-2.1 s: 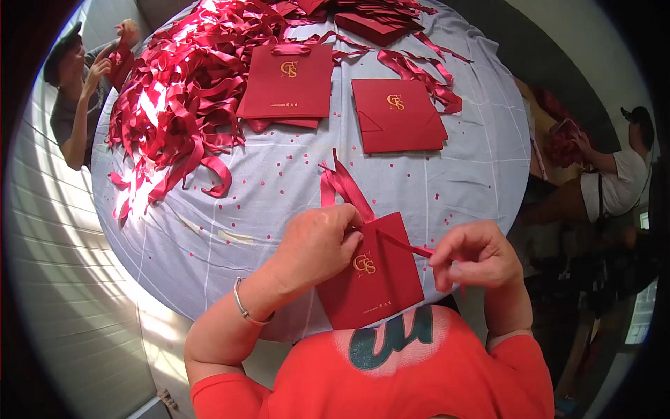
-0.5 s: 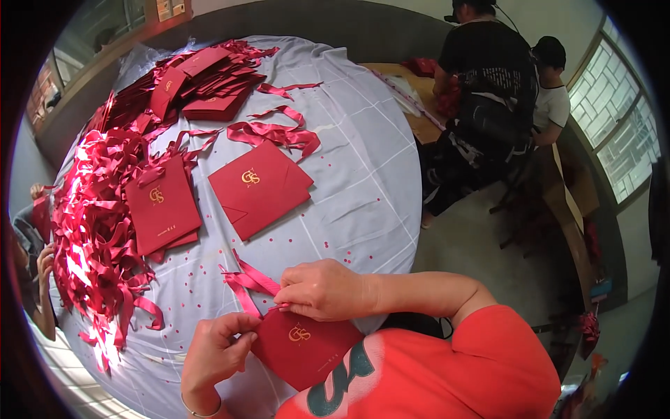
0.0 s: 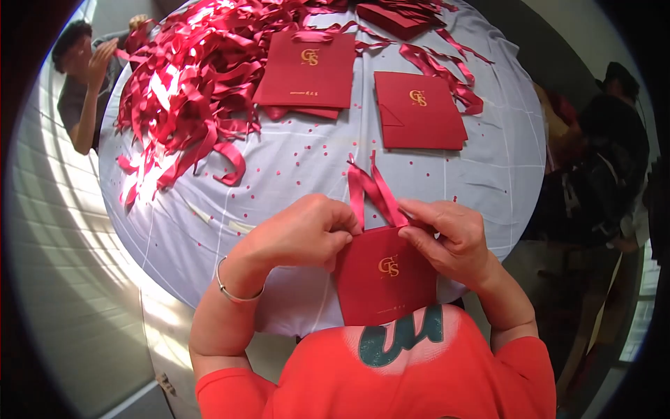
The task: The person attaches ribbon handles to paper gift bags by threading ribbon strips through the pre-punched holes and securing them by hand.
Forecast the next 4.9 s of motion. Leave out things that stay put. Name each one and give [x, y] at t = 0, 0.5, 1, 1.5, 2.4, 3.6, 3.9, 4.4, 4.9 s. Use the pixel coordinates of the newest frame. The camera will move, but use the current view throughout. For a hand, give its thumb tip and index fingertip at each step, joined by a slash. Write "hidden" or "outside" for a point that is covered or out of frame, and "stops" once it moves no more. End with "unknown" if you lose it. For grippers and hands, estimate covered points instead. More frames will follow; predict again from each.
red paper gift bag with gold logo: [387, 277] [378, 281] [371, 285] [366, 286] [400, 286] [395, 283] [390, 282] [390, 282] [384, 280]
red satin ribbon strip: [404, 222] [376, 251] [366, 252] [384, 248] [415, 240] [399, 243] [399, 236] [394, 241] [381, 249]
left hand: [346, 236]/[354, 239] [343, 239]/[353, 242] [345, 239]/[354, 240] [345, 236]/[353, 235] [359, 266]/[357, 244] [359, 267]/[369, 256] [350, 263]/[364, 253] [361, 261]/[355, 241] [356, 249]/[355, 234]
right hand: [403, 232]/[403, 204] [384, 254]/[385, 247] [373, 252]/[378, 246] [377, 260]/[367, 246] [370, 246]/[358, 234] [370, 218]/[364, 209] [412, 246]/[411, 241] [414, 231]/[417, 210] [402, 289]/[404, 260]

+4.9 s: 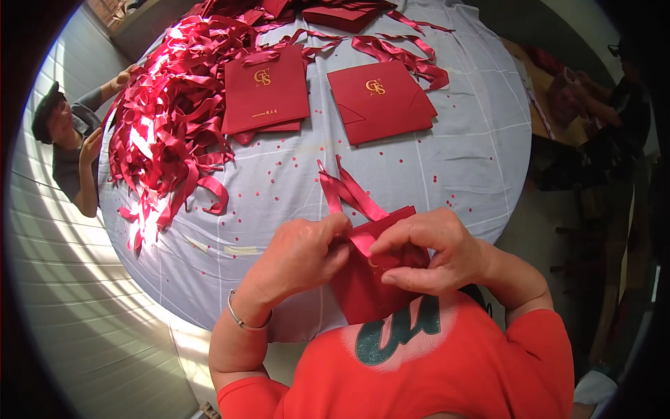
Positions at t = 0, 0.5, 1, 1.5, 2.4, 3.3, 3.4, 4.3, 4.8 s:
red paper gift bag with gold logo: [377, 272] [361, 285] [355, 283] [355, 269] [387, 268] [358, 271] [358, 270] [369, 257] [359, 271]
red satin ribbon strip: [363, 243] [331, 239] [328, 250] [356, 259] [396, 271] [345, 236] [345, 235] [364, 218] [344, 240]
left hand: [344, 248]/[340, 233] [335, 255]/[327, 239] [319, 244]/[335, 237] [324, 247]/[330, 248] [343, 265]/[360, 258] [328, 251]/[323, 235] [329, 250]/[324, 234] [319, 213]/[315, 221] [327, 218]/[335, 221]
right hand: [388, 279]/[382, 251] [354, 251]/[369, 247] [360, 256]/[348, 256] [348, 219]/[345, 221] [350, 249]/[333, 241] [355, 164]/[357, 155] [360, 167]/[364, 157] [395, 208]/[392, 199] [378, 221]/[375, 211]

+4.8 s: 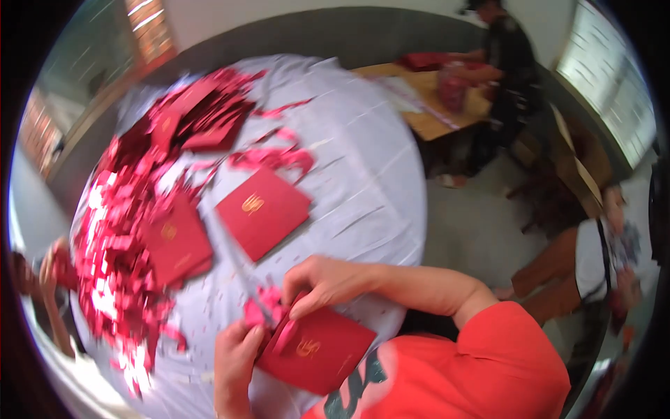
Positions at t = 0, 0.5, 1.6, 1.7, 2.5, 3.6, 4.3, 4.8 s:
red paper gift bag with gold logo: [316, 351] [332, 338] [208, 229] [187, 220] [185, 235] stops
red satin ribbon strip: [284, 335] [305, 322] [163, 190] [146, 179] [166, 212] stops
red paper gift bag with gold logo: [262, 212] [262, 212] [262, 212] [262, 212] [254, 222] [262, 225] [299, 262] [306, 282]
red satin ribbon strip: hidden hidden hidden hidden hidden hidden [294, 149] [280, 150]
left hand: [261, 325]/[270, 324] [257, 310]/[271, 311] [177, 301]/[187, 282] [180, 294]/[185, 280] [202, 290]/[182, 271] [243, 305]/[229, 283] [275, 249]/[276, 239] [282, 255]/[281, 251]
right hand: [297, 315]/[293, 307] [298, 287]/[311, 297] [176, 206]/[173, 191] [156, 197]/[158, 183] [266, 217]/[266, 182] [284, 168]/[284, 163] [303, 150]/[302, 143] [299, 162]/[289, 160]

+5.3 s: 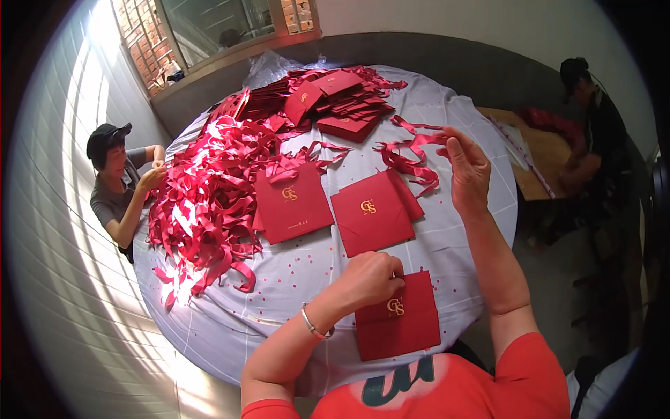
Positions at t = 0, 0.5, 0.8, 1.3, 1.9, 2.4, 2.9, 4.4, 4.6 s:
red paper gift bag with gold logo: [397, 316] [395, 315] [397, 322] [395, 323] [396, 325] [398, 330] [398, 331] [401, 337] [401, 341]
red satin ribbon strip: [423, 140] [513, 220] [432, 287] [486, 279] [480, 280] [482, 282] [481, 281] [465, 297] [465, 299]
left hand: [397, 281]/[395, 273] [394, 280]/[394, 276] [398, 286]/[402, 286] [404, 295]/[409, 292] [401, 294]/[408, 294] [405, 297]/[411, 296] [407, 298]/[411, 295] [430, 299]/[429, 292] [433, 298]/[435, 288]
right hand: [451, 137]/[445, 125] [559, 114]/[560, 100] [428, 290]/[429, 283] [429, 291]/[430, 284] [422, 295]/[422, 289] [423, 293]/[424, 292] [418, 294]/[416, 287] [436, 282]/[418, 275] [436, 283]/[414, 280]

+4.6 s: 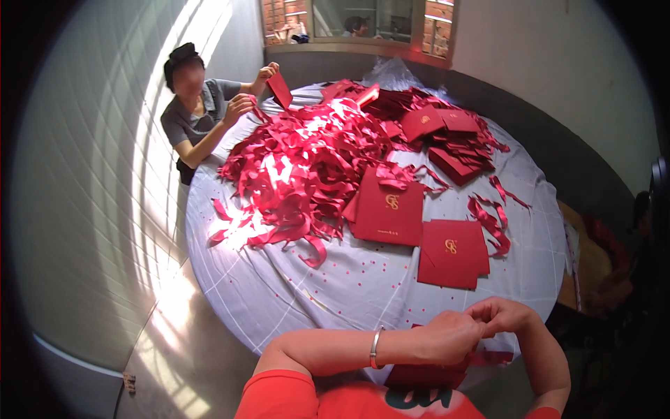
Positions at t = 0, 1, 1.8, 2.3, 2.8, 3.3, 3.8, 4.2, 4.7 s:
red satin ribbon strip: [492, 357] [495, 355] [451, 297] [457, 314] [460, 326] [476, 326] [494, 330] [495, 339] [445, 369]
left hand: [472, 345]/[476, 338] [469, 351]/[475, 334] [449, 330]/[448, 325] [445, 330]/[450, 330] [439, 335]/[447, 333] [441, 336]/[449, 332] [448, 335]/[449, 332] [443, 324]/[447, 321] [422, 327]/[441, 328]
right hand: [475, 335]/[458, 324] [467, 338]/[457, 323] [484, 295]/[482, 293] [468, 356]/[474, 357] [456, 350]/[472, 340] [479, 330]/[479, 325] [501, 328]/[504, 319] [517, 332]/[516, 324] [455, 345]/[456, 340]

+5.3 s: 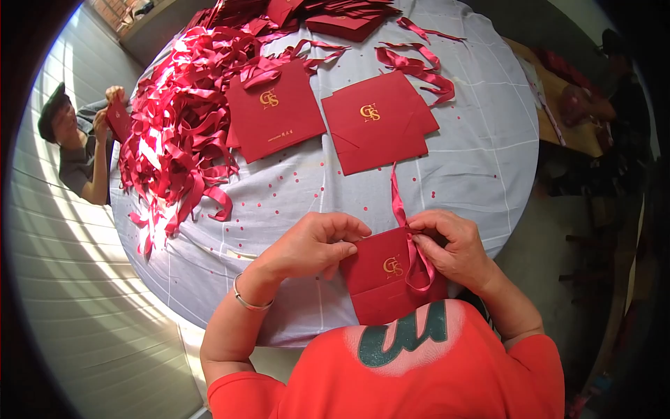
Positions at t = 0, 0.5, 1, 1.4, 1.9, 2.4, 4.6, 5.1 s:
red paper gift bag with gold logo: [394, 277] [386, 278] [385, 279] [379, 281] [393, 273] [391, 273] [404, 274] [401, 273]
red satin ribbon strip: [417, 267] [397, 210] [394, 208] [388, 200] [409, 276] [398, 277] [393, 293] [390, 293]
left hand: [352, 247]/[366, 235] [351, 249]/[368, 245] [355, 249]/[362, 246] [355, 251]/[363, 247] [360, 262]/[375, 243] [367, 247]/[376, 243] [362, 266]/[372, 257] [354, 267]/[369, 260]
right hand: [420, 236]/[418, 227] [386, 254]/[383, 244] [379, 256]/[387, 255] [374, 256]/[378, 248] [426, 246]/[422, 240] [418, 266]/[411, 263] [371, 249]/[355, 238] [367, 248]/[353, 235]

